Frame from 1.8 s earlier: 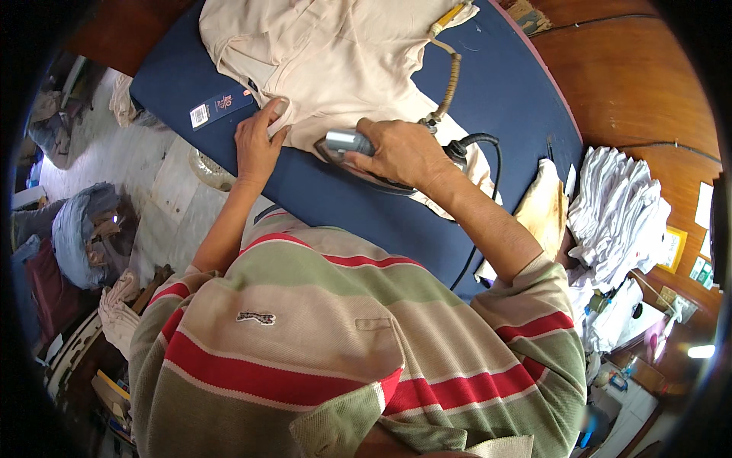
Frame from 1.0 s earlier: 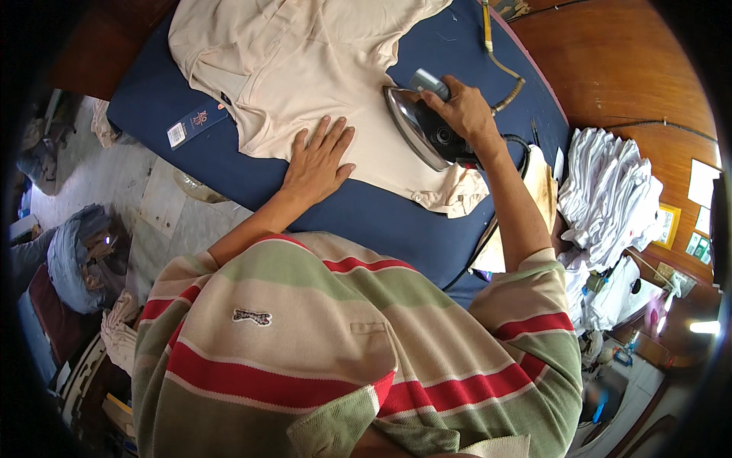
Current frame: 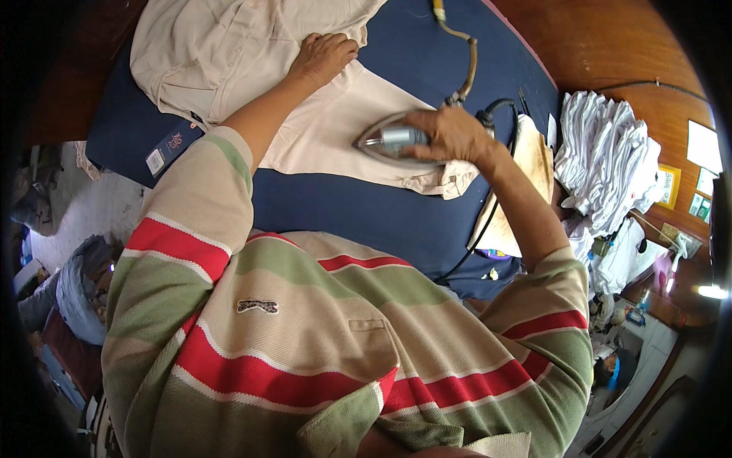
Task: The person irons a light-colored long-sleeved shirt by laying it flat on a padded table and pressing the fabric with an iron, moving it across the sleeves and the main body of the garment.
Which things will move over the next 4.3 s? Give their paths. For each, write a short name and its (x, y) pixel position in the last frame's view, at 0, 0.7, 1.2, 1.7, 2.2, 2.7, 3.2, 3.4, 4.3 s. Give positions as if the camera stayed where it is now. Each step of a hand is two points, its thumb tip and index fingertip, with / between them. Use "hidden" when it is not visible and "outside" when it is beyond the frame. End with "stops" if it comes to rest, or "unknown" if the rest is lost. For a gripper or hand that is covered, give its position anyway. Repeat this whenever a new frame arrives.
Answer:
cream long-sleeved shirt: (257, 63) (235, 97) (235, 97) (235, 97) (254, 56) (186, 64) hidden outside (317, 86)
steam iron: (406, 143) (341, 149) (417, 128) (513, 166) (526, 197) stops
navy and white hang tag: (169, 149) (169, 149) (169, 149) (169, 149) (169, 149) (133, 171) (67, 228) (59, 155) (142, 26)
left hand: (355, 55)/(352, 51) (225, 142)/(237, 120) outside (256, 277)/(250, 271) (279, 130)/(282, 133) (118, 225)/(140, 180) unknown
right hand: (407, 154)/(408, 127) (329, 159)/(335, 131) (418, 121)/(419, 96) (526, 153)/(539, 133) (543, 157)/(557, 147) (366, 41)/(388, 40) (662, 120)/(640, 79) unknown

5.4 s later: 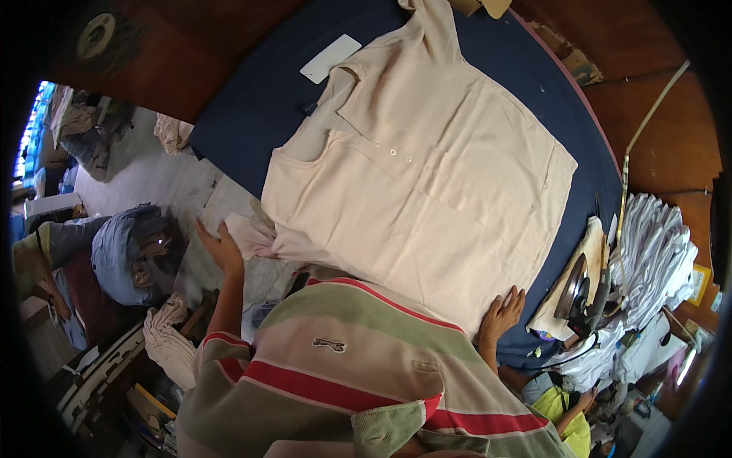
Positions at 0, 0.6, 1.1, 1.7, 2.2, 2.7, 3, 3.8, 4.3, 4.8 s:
navy and white hang tag: (331, 58) (331, 58) (279, 40) (263, 72) stops
left hand: (218, 222)/(201, 220) (305, 117)/(302, 93) (276, 51)/(270, 48) (320, 73)/(318, 66) (304, 68)/(302, 64) (364, 100)/(368, 85) (367, 101)/(370, 86) (375, 105)/(377, 88) (372, 97)/(374, 81) (384, 105)/(387, 83)
right hand: (500, 297)/(516, 287) (519, 279)/(533, 269) (526, 223)/(538, 213) (524, 227)/(541, 216) (521, 224)/(539, 213) (518, 228)/(536, 216) (522, 264)/(537, 249) (506, 308)/(507, 302) (477, 354)/(477, 348) (444, 364)/(445, 360)

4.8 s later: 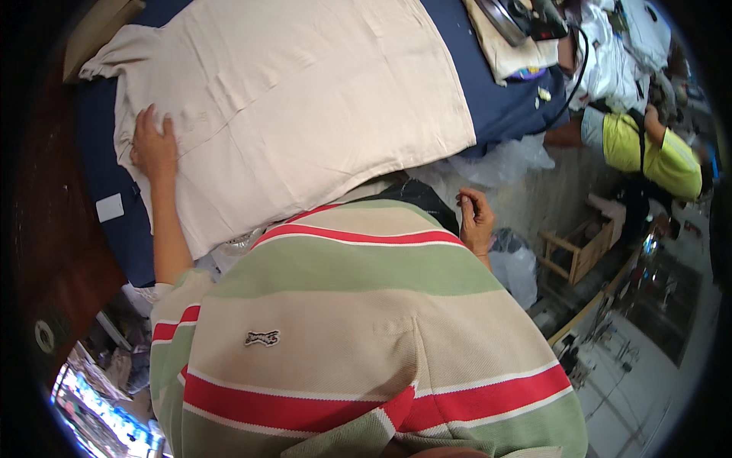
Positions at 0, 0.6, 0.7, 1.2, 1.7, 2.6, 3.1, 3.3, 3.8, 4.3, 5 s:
cream long-sleeved shirt: (286, 97) (286, 97) (286, 97) (278, 86) (279, 91) (281, 88) (280, 89) (284, 88) (276, 88) (260, 86) (274, 77)
steam iron: (520, 17) (520, 17) (520, 17) (520, 17) (520, 17) (520, 17) (516, 8) outside (236, 3) outside (233, 16)
left hand: (167, 115)/(153, 105) (284, 149)/(255, 122) (272, 144)/(241, 122) (192, 130)/(168, 123) (188, 123)/(165, 116) (179, 31)/(170, 33) (192, 19)/(186, 20) (190, 17)/(188, 21) (193, 11)/(188, 19) (176, 29)/(171, 28) (178, 25)/(175, 24)
right hand: (464, 197)/(460, 192) (438, 95)/(450, 70) (430, 72)/(441, 44) (412, 12)/(422, 13) outside outside outside outside outside outside (202, 18)/outside

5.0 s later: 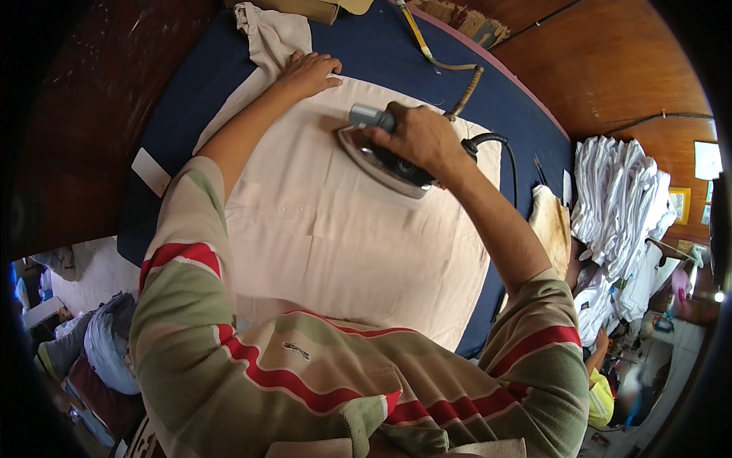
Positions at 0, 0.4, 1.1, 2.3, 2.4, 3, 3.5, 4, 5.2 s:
steam iron: (387, 155) (419, 126) (493, 153) (474, 201) (457, 198) (397, 185) (491, 191) (450, 144) (248, 122)
left hand: (336, 79)/(334, 72) (340, 68)/(336, 63) (335, 105)/(336, 76) (335, 102)/(337, 73) unknown
right hand: (370, 131)/(396, 121) (408, 93)/(430, 90) (498, 124)/(510, 123) (480, 198)/(493, 186) (460, 193)/(475, 179) (387, 184)/(405, 164) (498, 175)/(511, 169) (440, 124)/(456, 108) (204, 107)/(232, 89)

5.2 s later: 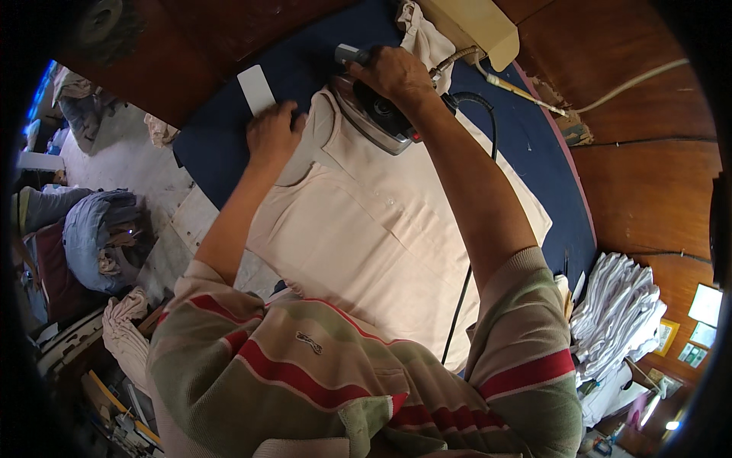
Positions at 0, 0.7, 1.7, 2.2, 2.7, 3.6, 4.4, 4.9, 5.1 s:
cream long-sleeved shirt: (389, 218) (392, 217) (384, 226) (378, 224) (384, 216) (397, 228) (404, 227) stops
steam iron: (372, 105) (390, 113) (388, 155) (424, 191) (475, 163) (484, 157) (493, 235) (535, 255) (543, 259)
left hand: (302, 112)/(295, 100) (311, 99)/(316, 96) (306, 96)/(305, 92) (302, 92)/(299, 88) (297, 96)/(297, 91) (447, 102)/(447, 100) (409, 161)/(416, 132) (409, 153)/(418, 123) (466, 294)/(490, 273)
right hand: (350, 69)/(376, 69) (374, 73)/(399, 73) (370, 132)/(394, 123) (412, 184)/(429, 166) (481, 128)/(496, 134) (489, 122)/(504, 135) (496, 231)/(508, 216) (548, 242)/(560, 232) (555, 249)/(570, 239)

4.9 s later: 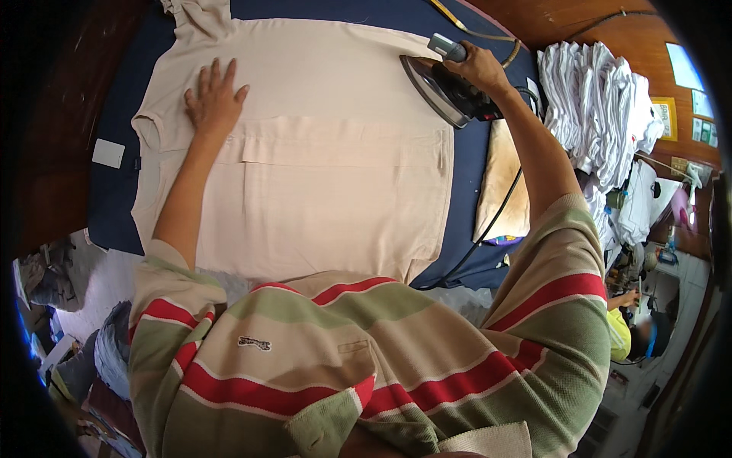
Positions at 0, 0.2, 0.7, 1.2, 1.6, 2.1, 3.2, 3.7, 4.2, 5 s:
cream long-sleeved shirt: (303, 149) (303, 149) (303, 149) (303, 149) (287, 157) (274, 163) (256, 164) (245, 168) (223, 166) (267, 164)
steam iron: (446, 86) (458, 84) (481, 90) (323, 73) (170, 109) (163, 113) (165, 93) (202, 101) (200, 87) (189, 135)
left hand: (243, 88)/(233, 61) (392, 168)/(401, 132) (450, 192)/(454, 157) (164, 171)/(153, 162) (155, 186)/(150, 182) (149, 200)/(144, 194) (148, 201)/(143, 195) (148, 202)/(144, 196) (135, 184)/(126, 180) (158, 107)/(154, 110)
right hand: (448, 63)/(459, 48) (461, 66)/(476, 48) (484, 66)/(498, 42) (306, 48)/(325, 10) (148, 104)/(154, 75) (139, 111)/(153, 83) (134, 90)/(150, 63) (182, 96)/(196, 69) (179, 79)/(196, 56) (173, 124)/(185, 101)

